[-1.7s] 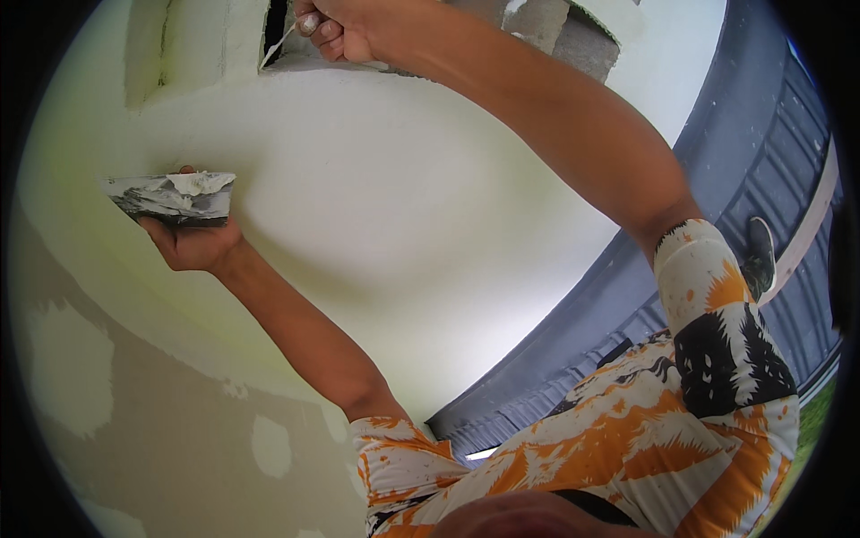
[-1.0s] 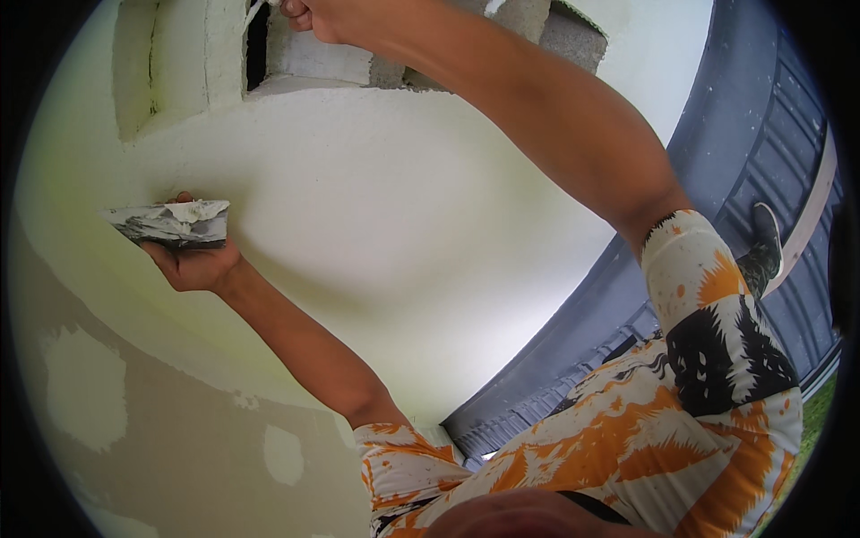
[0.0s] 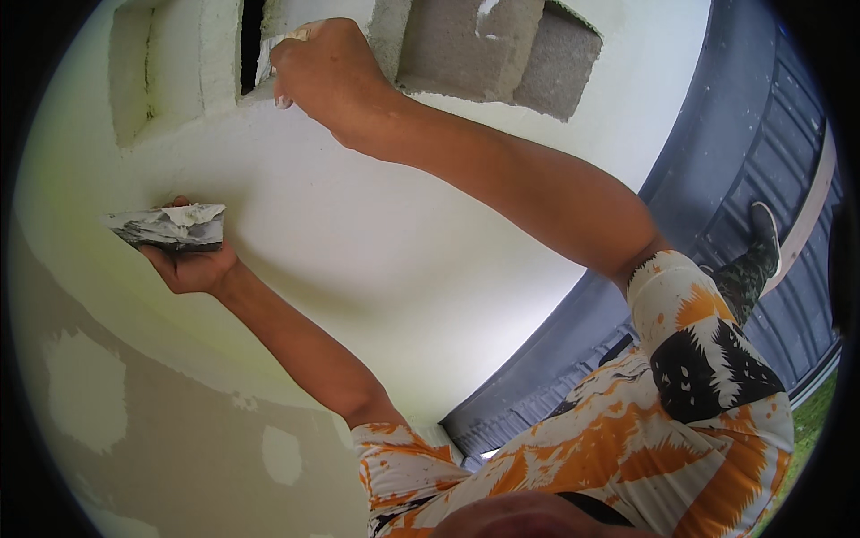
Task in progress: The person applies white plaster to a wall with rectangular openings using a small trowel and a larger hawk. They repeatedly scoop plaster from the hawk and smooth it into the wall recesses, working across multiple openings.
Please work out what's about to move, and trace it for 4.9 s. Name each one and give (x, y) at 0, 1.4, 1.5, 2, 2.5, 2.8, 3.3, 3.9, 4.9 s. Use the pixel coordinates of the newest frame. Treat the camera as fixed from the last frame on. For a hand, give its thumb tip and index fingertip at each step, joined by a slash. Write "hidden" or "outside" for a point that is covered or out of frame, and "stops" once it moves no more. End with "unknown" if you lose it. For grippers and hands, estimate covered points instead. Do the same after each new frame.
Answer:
wide metal plaster hawk with black grip: (171, 227) (174, 229) (172, 225) (175, 224) (175, 221) (180, 223) (186, 220) (190, 205) (258, 212)
small putty knife: (273, 54) (262, 74) (251, 48) (266, 5) (263, 23) outside (286, 62) (310, 86) (322, 155)
left hand: (140, 251)/(138, 216) (144, 253)/(140, 214) (141, 250)/(137, 211) (145, 248)/(142, 212) (144, 246)/(141, 209) (147, 250)/(144, 213) (149, 249)/(145, 214) (156, 229)/(156, 193) (221, 240)/(230, 213)
right hand: (289, 62)/(286, 84) (258, 49)/(272, 47) (251, 22)/(264, 26) outside (268, 42)/(259, 47) (294, 29)/outside (307, 88)/(292, 61) (342, 97)/(319, 75) (371, 150)/(311, 158)

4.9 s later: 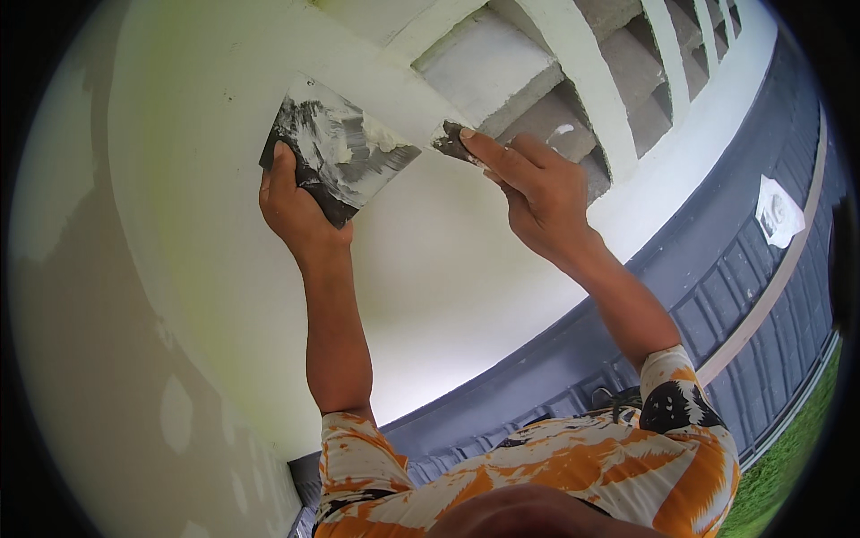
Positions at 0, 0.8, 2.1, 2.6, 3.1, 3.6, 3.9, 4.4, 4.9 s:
wide metal plaster hawk with black grip: (333, 148) (197, 102) (190, 96) (186, 98) (183, 100) (187, 99) (183, 104) (199, 93) (187, 95)
small putty knife: (462, 145) (502, 47) (499, 16) (482, 28) (476, 27) (474, 29) (450, 42) (485, 28) (493, 2)
left hand: (283, 142)/(299, 128) (154, 106)/(162, 97) (147, 110)/(156, 107) (146, 112)/(150, 109) (141, 115)/(152, 117) (155, 109)/(160, 107) (143, 113)/(151, 114) (152, 109)/(160, 111) (150, 107)/(155, 107)
right hand: (492, 169)/(465, 142) (513, 80)/(510, 97) (481, 45)/(475, 54) (471, 66)/(464, 66) (470, 55)/(461, 64) (462, 60)/(456, 74) (446, 68)/(456, 91) (454, 61)/(460, 84) (475, 38)/(474, 53)

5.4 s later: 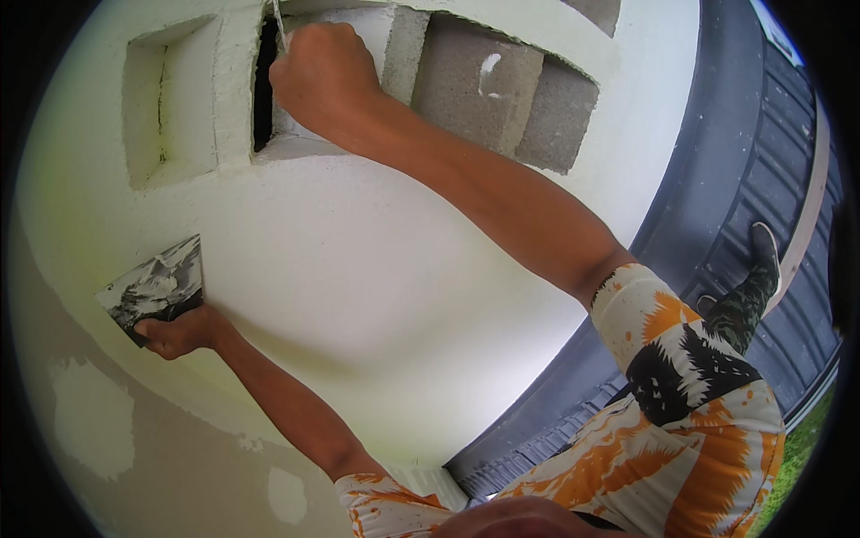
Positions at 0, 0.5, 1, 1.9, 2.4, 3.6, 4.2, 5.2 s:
wide metal plaster hawk with black grip: (155, 286) (154, 293) (155, 296) (394, 274) (554, 297) (548, 284) (564, 312) (540, 321)
small putty knife: (281, 27) (253, 104) (260, 87) (411, 191) (288, 49) (280, 22) outside (416, 45)
left hand: (136, 322)/(142, 308) (137, 323)/(141, 310) (133, 333)/(140, 317) (373, 268)/(374, 250) (522, 304)/(529, 279) (503, 290)/(515, 267) (538, 326)/(542, 303) (512, 332)/(520, 317)
right hand: (294, 70)/(307, 82) (279, 130)/(298, 144) (287, 111)/(300, 124) (435, 176)/(394, 167) (291, 23)/(284, 19) outside outside (448, 34)/(443, 68)

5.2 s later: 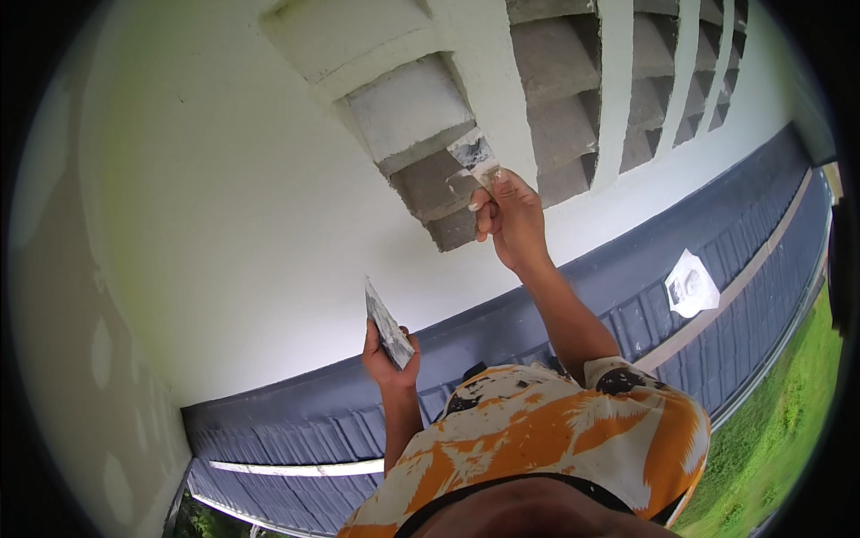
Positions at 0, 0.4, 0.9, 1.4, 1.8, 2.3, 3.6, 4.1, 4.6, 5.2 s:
wide metal plaster hawk with black grip: (387, 327) (374, 342) (370, 344) (366, 324) (406, 274) (390, 271) (162, 126) (155, 121) stops
small putty knife: (478, 159) (441, 103) (458, 79) (473, 205) (441, 251) (421, 275) (459, 188) (455, 239) (441, 227) (402, 168)
left hand: (364, 323)/(377, 317) (353, 335)/(365, 334) (350, 337)/(361, 333) (339, 319)/(347, 302) (377, 257)/(385, 249) (359, 259)/(368, 257) (112, 154)/(135, 115) (108, 150)/(132, 118) (104, 151)/(123, 118) (109, 146)/(122, 121)
right hand: (496, 175)/(474, 180) (450, 105)/(436, 100) (468, 91)/(458, 82) (487, 218)/(474, 214) (476, 263)/(449, 253) (468, 277)/(432, 275) (465, 205)/(456, 204) (462, 250)/(451, 254) (449, 238)/(438, 230) (410, 188)/(404, 178)

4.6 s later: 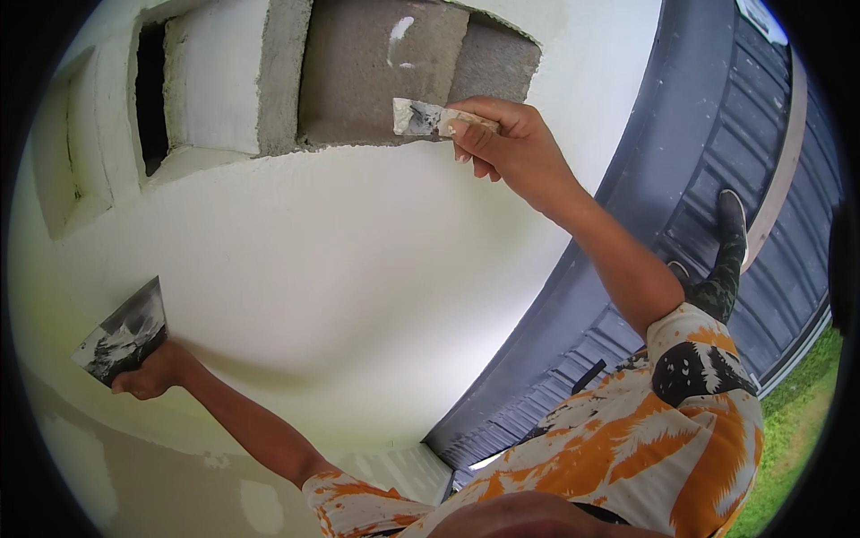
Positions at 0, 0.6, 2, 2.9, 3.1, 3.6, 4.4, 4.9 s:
wide metal plaster hawk with black grip: (125, 334) (128, 328) (131, 320) (130, 328) (130, 329) (127, 323) (124, 316) (125, 311)
small putty knife: (430, 120) (323, 113) (341, 116) (323, 108) (347, 132) (320, 96) (338, 122) (322, 106)
left hand: (110, 385)/(112, 346) (112, 377)/(115, 347) (112, 368)/(138, 347) (113, 371)/(134, 351) (112, 361)/(138, 352) (109, 367)/(133, 357) (106, 364)/(134, 352) (108, 364)/(129, 339)
right hand: (452, 122)/(436, 126) (353, 119)/(343, 117) (402, 131)/(377, 121) (374, 101)/(352, 107) (385, 103)/(356, 108) (350, 102)/(328, 97) (372, 125)/(349, 124) (349, 98)/(330, 102)

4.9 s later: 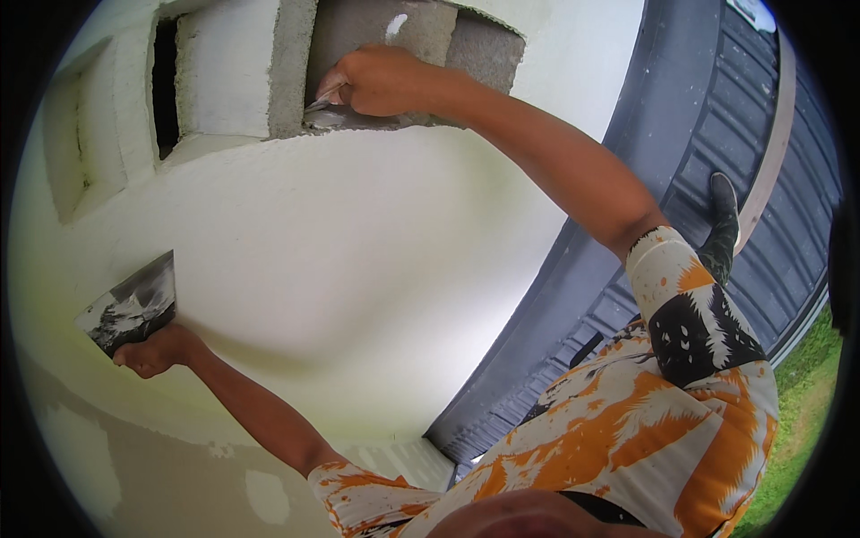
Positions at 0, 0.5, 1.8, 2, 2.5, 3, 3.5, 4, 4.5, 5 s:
wide metal plaster hawk with black grip: (130, 305) (132, 305) (371, 243) (343, 251) (364, 234) (381, 233) (362, 246) (167, 234) (144, 239) (140, 257)
small putty knife: (322, 102) (341, 107) (401, 191) (440, 223) (409, 221) (485, 213) (426, 206) (389, 101) (344, 86) (325, 113)
left hand: (113, 357)/(134, 333) (118, 349)/(136, 336) (332, 243)/(346, 234) (316, 257)/(330, 247) (338, 250)/(335, 231) (356, 254)/(351, 229) (327, 244)/(334, 234) (139, 260)/(138, 247) (118, 272)/(132, 273) (113, 289)/(128, 289)
right hand: (348, 94)/(329, 99) (369, 99)/(357, 101) (456, 196)/(410, 198) (488, 222)/(441, 223) (459, 232)/(412, 229) (489, 200)/(494, 213) (487, 200)/(429, 216) (405, 102)/(403, 100) (357, 90)/(349, 92) (344, 107)/(330, 109)

